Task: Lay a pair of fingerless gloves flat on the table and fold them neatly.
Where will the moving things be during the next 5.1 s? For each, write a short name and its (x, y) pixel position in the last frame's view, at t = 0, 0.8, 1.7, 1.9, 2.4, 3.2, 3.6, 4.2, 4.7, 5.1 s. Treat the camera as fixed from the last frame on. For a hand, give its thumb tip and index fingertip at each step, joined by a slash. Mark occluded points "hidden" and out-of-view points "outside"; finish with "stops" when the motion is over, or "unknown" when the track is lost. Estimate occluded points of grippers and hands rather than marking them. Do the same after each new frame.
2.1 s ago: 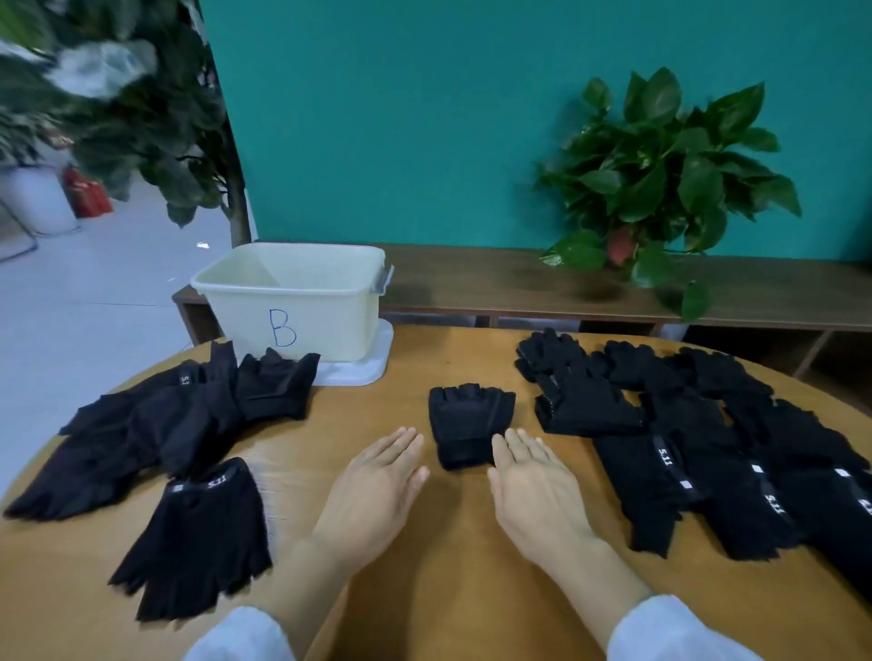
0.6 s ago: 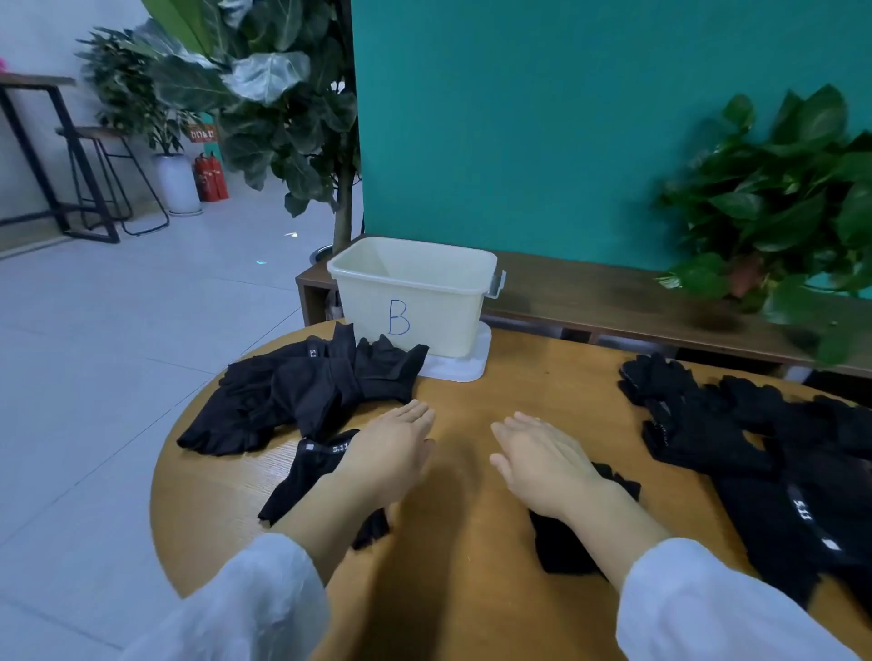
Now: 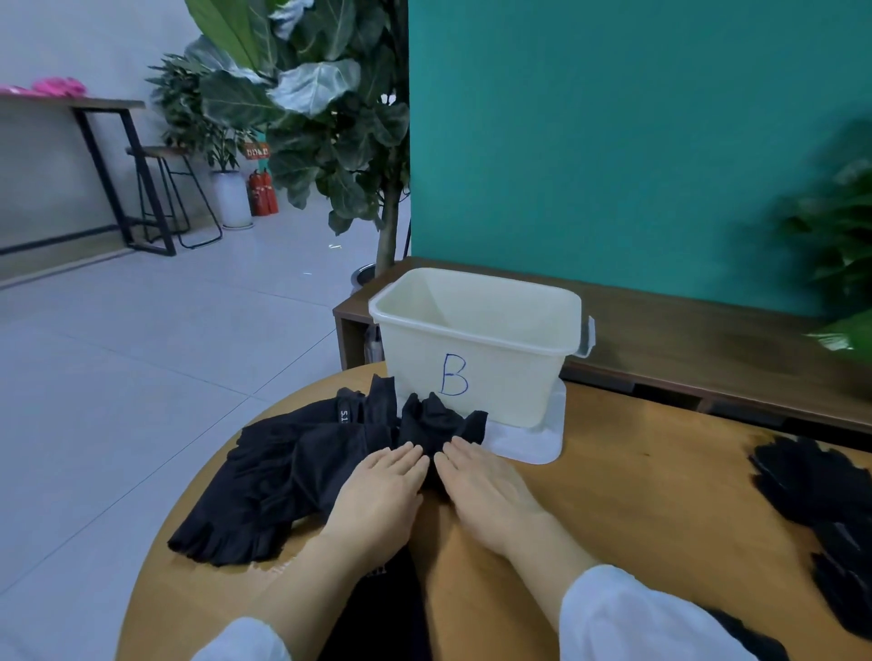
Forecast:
black fingerless glove: (439, 429) (536, 538) (588, 552) (561, 619) outside outside outside outside stops
black fingerless glove: (381, 606) (381, 606) (381, 606) (381, 606) (381, 606) (381, 606) outside (367, 647) (434, 588) (679, 649)
left hand: (423, 514)/(429, 472) (527, 545)/(518, 530) (561, 555)/(576, 556) outside (578, 649)/(556, 563) outside/(519, 580) (349, 582)/(343, 521) (341, 568)/(325, 557) (390, 550)/(364, 549) (615, 567)/(594, 581)
right hand: (454, 474)/(434, 438) (584, 543)/(545, 530) (631, 572)/(617, 550) outside outside/(595, 608) outside/(590, 619) (504, 648)/(494, 589) (395, 579)/(411, 543) (481, 567)/(472, 522) (729, 577)/(739, 568)

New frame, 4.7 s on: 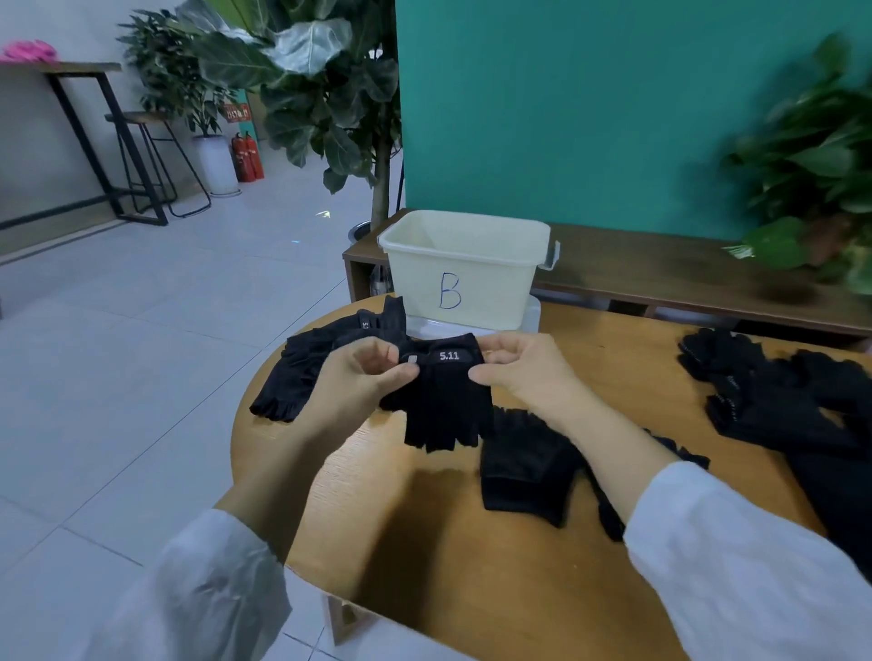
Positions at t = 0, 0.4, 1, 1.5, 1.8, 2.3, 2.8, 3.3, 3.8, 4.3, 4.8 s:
black fingerless glove: (443, 391) (711, 395) outside outside outside (832, 371) (757, 348) (731, 441) (718, 469) (739, 479) (772, 490)
left hand: (414, 370)/(397, 376) (541, 340)/(529, 344) (707, 367)/(675, 310) (688, 339)/(698, 328) (703, 360)/(712, 345) (656, 356)/(658, 348) (641, 374)/(645, 366) (604, 486)/(630, 469) (614, 512)/(622, 498) (612, 515)/(624, 512) (600, 481)/(632, 450)
right hand: (471, 380)/(465, 352) (605, 347)/(607, 337) (709, 342)/(718, 326) (747, 354)/(759, 332) (760, 370)/(756, 343) (714, 360)/(709, 353) (690, 378)/(686, 373) (691, 493)/(665, 456) (700, 557)/(671, 505) (706, 521)/(678, 516) (732, 509)/(688, 475)

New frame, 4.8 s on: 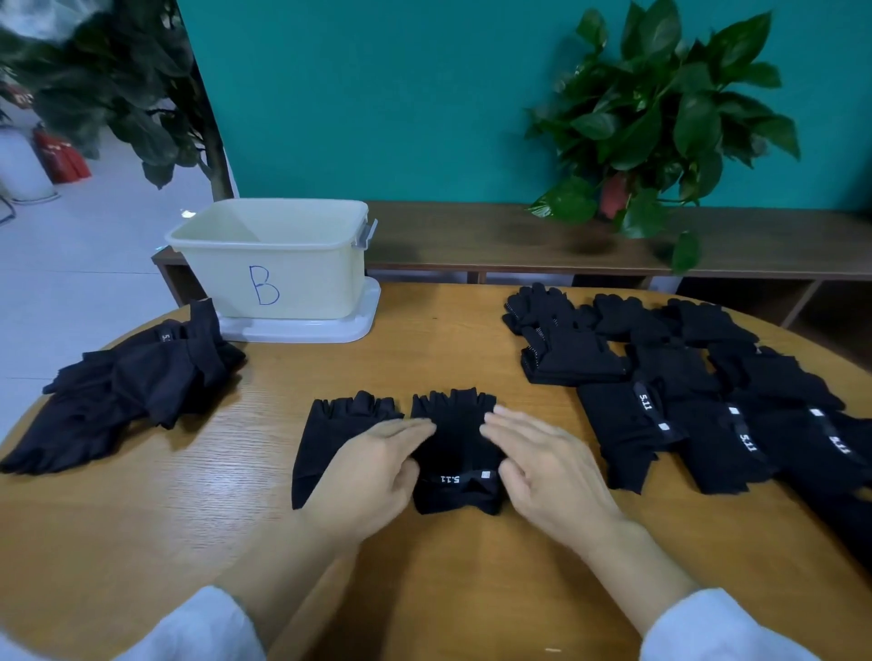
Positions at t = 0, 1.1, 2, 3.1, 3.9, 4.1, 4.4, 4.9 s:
black fingerless glove: (458, 500) (458, 500) (475, 447) (470, 431) (556, 508) (628, 544) (729, 541) (756, 526)
black fingerless glove: (455, 443) (454, 443) (475, 423) hidden hidden hidden hidden hidden
left hand: (404, 454)/(435, 417) (442, 514)/(445, 448) (442, 450)/(428, 471) (467, 444)/(450, 410) (563, 542)/(539, 481) (645, 588)/(616, 514) (770, 584)/(736, 512) (783, 555)/(785, 491)
right hand: (509, 453)/(482, 430) (473, 518)/(472, 442) (507, 455)/(523, 478) (507, 447)/(488, 411) (593, 580)/(589, 529) (692, 616)/(666, 569) (781, 631)/(791, 599) (816, 579)/(822, 559)

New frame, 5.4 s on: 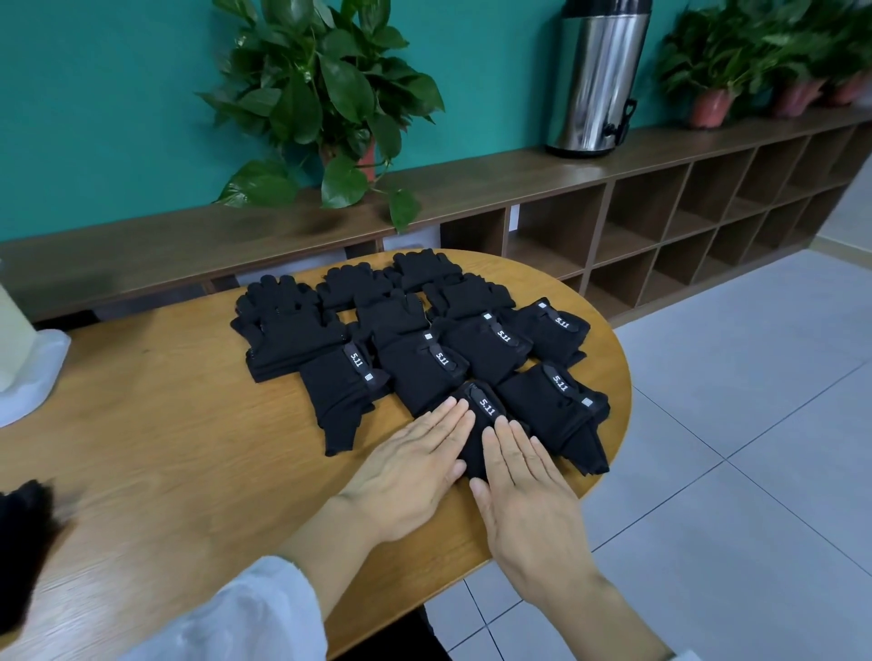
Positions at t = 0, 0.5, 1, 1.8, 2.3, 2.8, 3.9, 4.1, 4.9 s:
black fingerless glove: (23, 548) (23, 548) (24, 549) (141, 497) (182, 468) (172, 461) stops
left hand: (465, 458)/(474, 403) (331, 465)/(337, 387) outside (62, 540)/(79, 484) (127, 502)/(123, 451) outside outside outside outside
right hand: (481, 466)/(498, 433) (414, 459)/(432, 422) (45, 572)/(63, 511) (84, 527)/(97, 475) (163, 469)/(156, 429) outside outside outside outside

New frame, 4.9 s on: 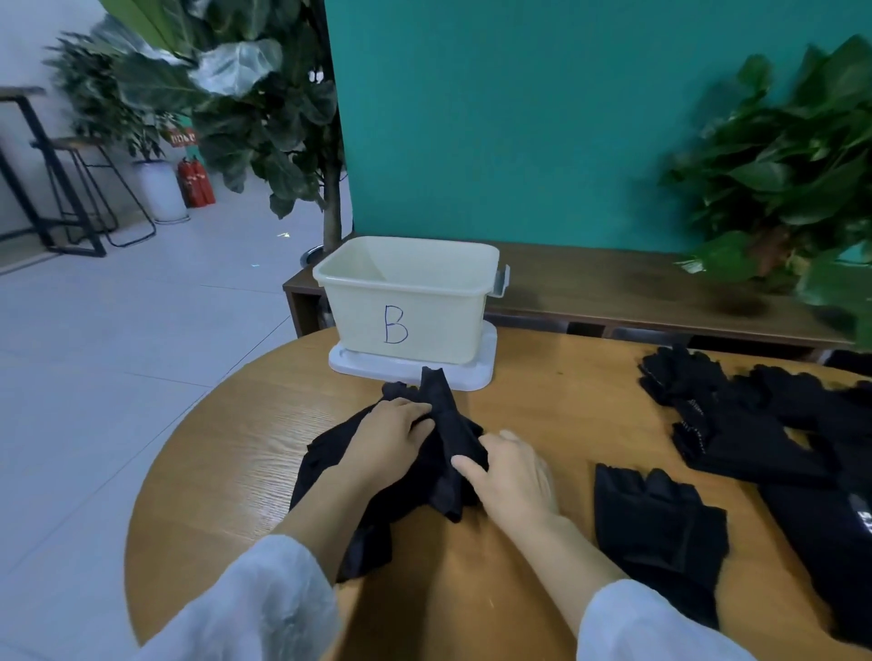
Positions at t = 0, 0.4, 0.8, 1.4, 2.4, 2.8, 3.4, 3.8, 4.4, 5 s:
black fingerless glove: (450, 443) (447, 437) (459, 415) (600, 442) (679, 388) (662, 393) (681, 442) (656, 515) (653, 520) (660, 532)
left hand: (430, 417)/(434, 413) (434, 404)/(435, 410) (446, 375)/(450, 372) (564, 378)/(585, 376) (642, 350)/(642, 350) (627, 360)/(633, 363) (639, 434)/(644, 426) (618, 567)/(637, 536) (594, 559)/(626, 550) (677, 547)/(631, 469)
right hand: (457, 448)/(479, 455) (457, 443)/(469, 436) (496, 393)/(500, 392) (619, 392)/(603, 388) (704, 369)/(690, 363) (680, 379)/(692, 380) (710, 445)/(719, 453) (707, 594)/(679, 539) (704, 606)/(676, 566) (650, 522)/(654, 471)

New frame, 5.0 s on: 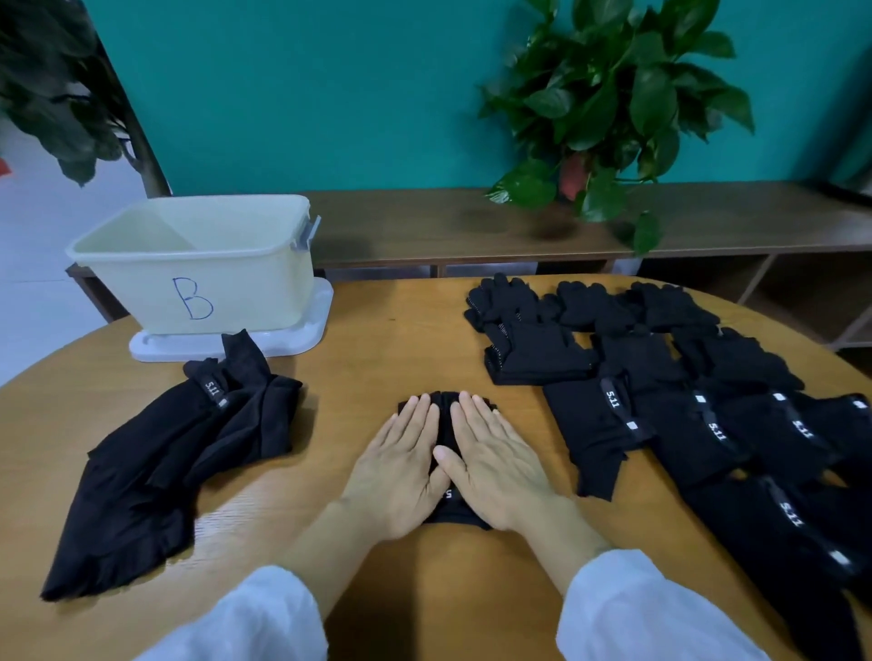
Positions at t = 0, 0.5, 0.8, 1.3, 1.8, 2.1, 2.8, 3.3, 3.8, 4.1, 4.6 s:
black fingerless glove: (456, 518) (456, 518) (456, 518) (453, 523) (447, 455) (444, 423) (450, 422) (447, 442) (555, 550) (687, 588) (692, 541)
black fingerless glove: (447, 450) (447, 451) (444, 447) (445, 454) (448, 423) hidden hidden hidden hidden hidden hidden
left hand: (451, 460)/(434, 398) (423, 457)/(408, 400) (437, 536)/(436, 464) (420, 526)/(433, 494) (417, 464)/(424, 449) (419, 418)/(408, 443) (416, 420)/(406, 386) (447, 465)/(430, 417) (548, 591)/(536, 521) (687, 637)/(669, 537) (656, 561)/(670, 498)
right hand: (438, 443)/(454, 395) (465, 442)/(484, 393) (456, 493)/(464, 436) (479, 537)/(466, 472) (476, 458)/(487, 457) (477, 409)/(493, 428) (485, 400)/(485, 378) (462, 457)/(460, 413) (562, 592)/(568, 541) (694, 608)/(687, 574) (674, 572)/(680, 529)

